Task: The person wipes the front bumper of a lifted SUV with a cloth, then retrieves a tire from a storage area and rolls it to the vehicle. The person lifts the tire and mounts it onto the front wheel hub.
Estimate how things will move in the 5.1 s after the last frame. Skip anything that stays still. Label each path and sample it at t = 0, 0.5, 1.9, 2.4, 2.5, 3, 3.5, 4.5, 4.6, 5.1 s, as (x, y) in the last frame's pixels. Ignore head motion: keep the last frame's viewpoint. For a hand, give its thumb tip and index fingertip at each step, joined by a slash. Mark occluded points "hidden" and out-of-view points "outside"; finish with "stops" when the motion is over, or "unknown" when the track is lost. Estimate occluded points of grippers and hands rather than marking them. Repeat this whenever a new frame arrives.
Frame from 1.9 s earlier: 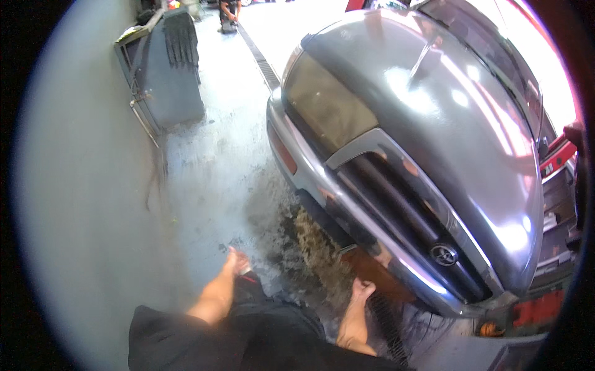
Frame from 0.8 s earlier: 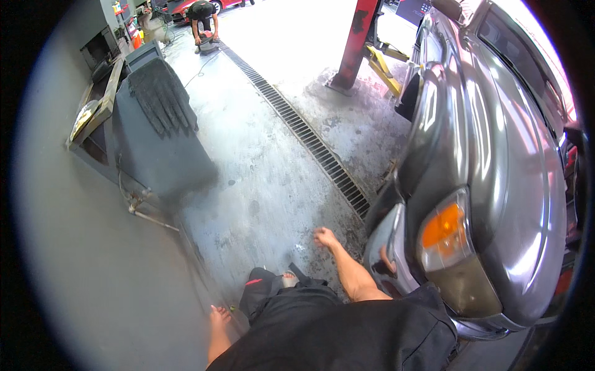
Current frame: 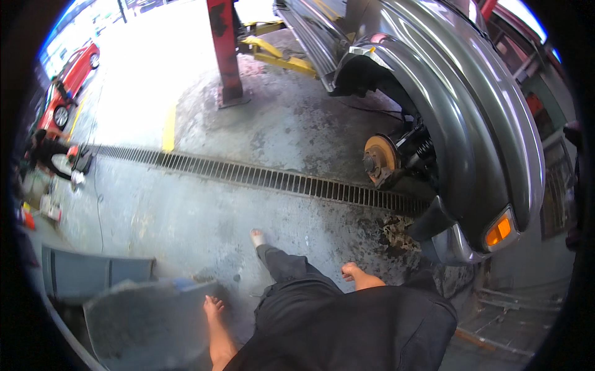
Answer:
white paper strip with yellow tape: (365, 53) (365, 53) (366, 47) (207, 51) (195, 45) (174, 45) (166, 27) (189, 6) (190, 4) outside
left hand: (206, 294)/(213, 297) (170, 233)/(179, 242) (186, 112)/(187, 118) (195, 57)/(200, 51) (188, 53)/(193, 47) (168, 48)/(170, 49) (164, 31)/(166, 32) (189, 7)/(190, 7) (192, 5)/(192, 5) outside
right hand: (340, 271)/(339, 271) (285, 139)/(289, 144) (368, 53)/(373, 57) (202, 60)/(205, 60) (190, 57)/(193, 57) (171, 45)/(173, 45) (165, 29)/(169, 28) (191, 9)/(192, 10) (194, 6)/(194, 7) outside

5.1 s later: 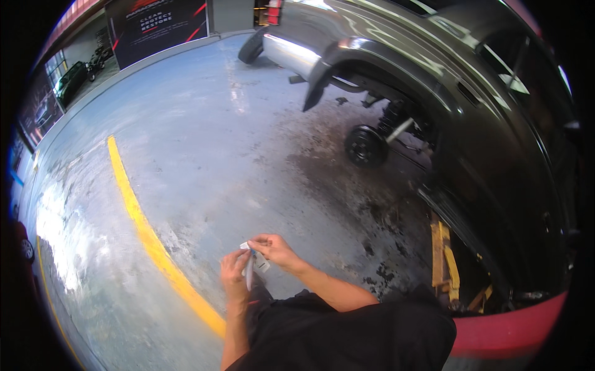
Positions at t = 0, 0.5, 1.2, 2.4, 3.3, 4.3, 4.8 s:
white paper strip with yellow tape: (249, 258) (203, 170) (186, 89) (248, 35) (282, 23) (294, 13) (298, 8)
left hand: (249, 264)/(249, 252) (196, 164)/(195, 157) (185, 90)/(185, 87) (247, 35)/(247, 34) (282, 21)/(282, 22) (294, 12)/(294, 12) (298, 8)/(299, 8)
right hand: (250, 245)/(249, 244) (202, 164)/(203, 166) (188, 86)/(186, 91) (249, 35)/(249, 35) (282, 22)/(283, 23) (295, 12)/(294, 13) (299, 8)/(299, 8)

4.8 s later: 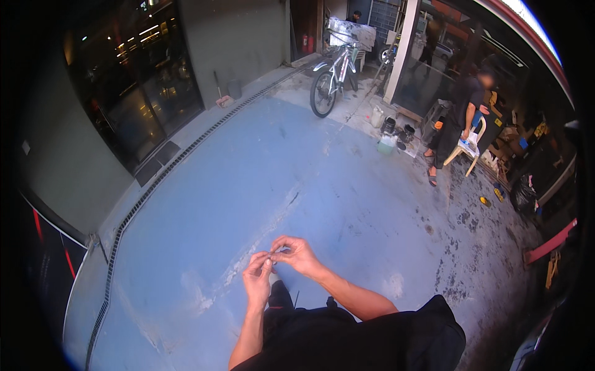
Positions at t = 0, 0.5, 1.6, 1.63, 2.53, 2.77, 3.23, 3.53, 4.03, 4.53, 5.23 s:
white paper strip with yellow tape: (271, 256) (262, 143) (254, 57) (254, 57) (230, 62) hidden hidden hidden hidden hidden hidden
left hand: (270, 259)/(273, 255) (261, 143)/(266, 146) (253, 58)/(254, 60) (253, 57)/(255, 59) (232, 60)/(230, 61) (230, 72)/(230, 74) (240, 65)/(240, 67) (249, 55)/(248, 56) (261, 49)/(261, 50) (263, 49)/(263, 51) (266, 45)/(266, 46)
right hand: (272, 255)/(271, 250) (264, 141)/(263, 137) (255, 58)/(254, 58) (255, 58)/(254, 57) (269, 72)/(270, 73) (275, 75)/(275, 75) (278, 60)/(278, 61) (282, 49)/(283, 50) (270, 63)/(269, 63) (274, 55)/(275, 57) (275, 56)/(274, 57)

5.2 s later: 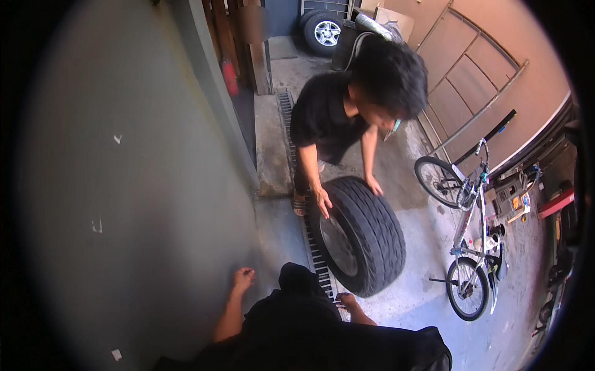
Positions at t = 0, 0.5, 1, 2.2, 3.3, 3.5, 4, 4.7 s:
left hand: (254, 269)/(253, 268) (272, 217)/(271, 218) (242, 201)/(243, 206) (267, 73)/(266, 77) (312, 10)/(309, 9) (317, 8)/(314, 6) (328, 15)/(326, 15) (328, 18)/(328, 16)
right hand: (338, 296)/(335, 296) (330, 284)/(329, 286) (335, 226)/(333, 228) (320, 107)/(322, 111) (322, 62)/(320, 62) (330, 51)/(330, 52) (325, 37)/(324, 38) (320, 31)/(320, 34)

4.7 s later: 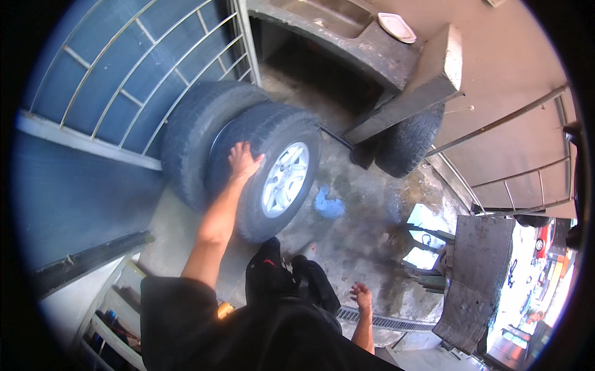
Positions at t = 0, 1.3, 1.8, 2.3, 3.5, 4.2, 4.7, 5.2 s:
black tire with silver alloy rim: (268, 172) (318, 193) (318, 201) (342, 227) (338, 298) (368, 323) (386, 328) (397, 337)
left hand: (264, 158)/(247, 142) (313, 196)/(290, 182) (332, 226)/(305, 216) (331, 250)/(330, 249) (338, 305)/(363, 290) (401, 327)/(405, 313) (408, 336)/(419, 328) (402, 346)/(416, 334)
right hand: (354, 286)/(355, 283) (320, 228)/(348, 221) (346, 248)/(368, 230) (369, 249)/(381, 245) (352, 333)/(340, 339) (373, 338)/(376, 352) (391, 339)/(385, 353) (416, 357)/(407, 364)

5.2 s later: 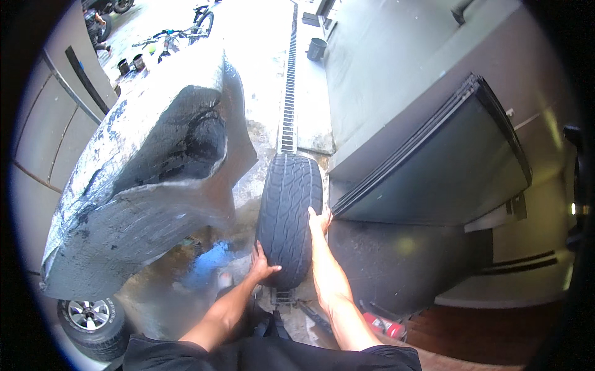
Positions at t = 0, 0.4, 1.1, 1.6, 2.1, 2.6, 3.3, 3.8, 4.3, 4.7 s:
black tire with silver alloy rim: (289, 219) (298, 164) (312, 103) (297, 72) (295, 49) (285, 27) (274, 12) (261, 1) outside outside
left hand: (280, 269)/(256, 240) (298, 178)/(276, 156) (303, 129)/(284, 116) (288, 73)/(272, 74) (295, 57)/(298, 49) (282, 32)/(283, 28) (269, 11)/(274, 8) (258, 1)/outside outside outside
right hand: (308, 207)/(329, 209) (293, 223)/(322, 211) (323, 103)/(333, 95) (305, 84)/(320, 74) (300, 66)/(317, 62) (284, 25)/(292, 23) (283, 13)/(294, 14) outside outside outside

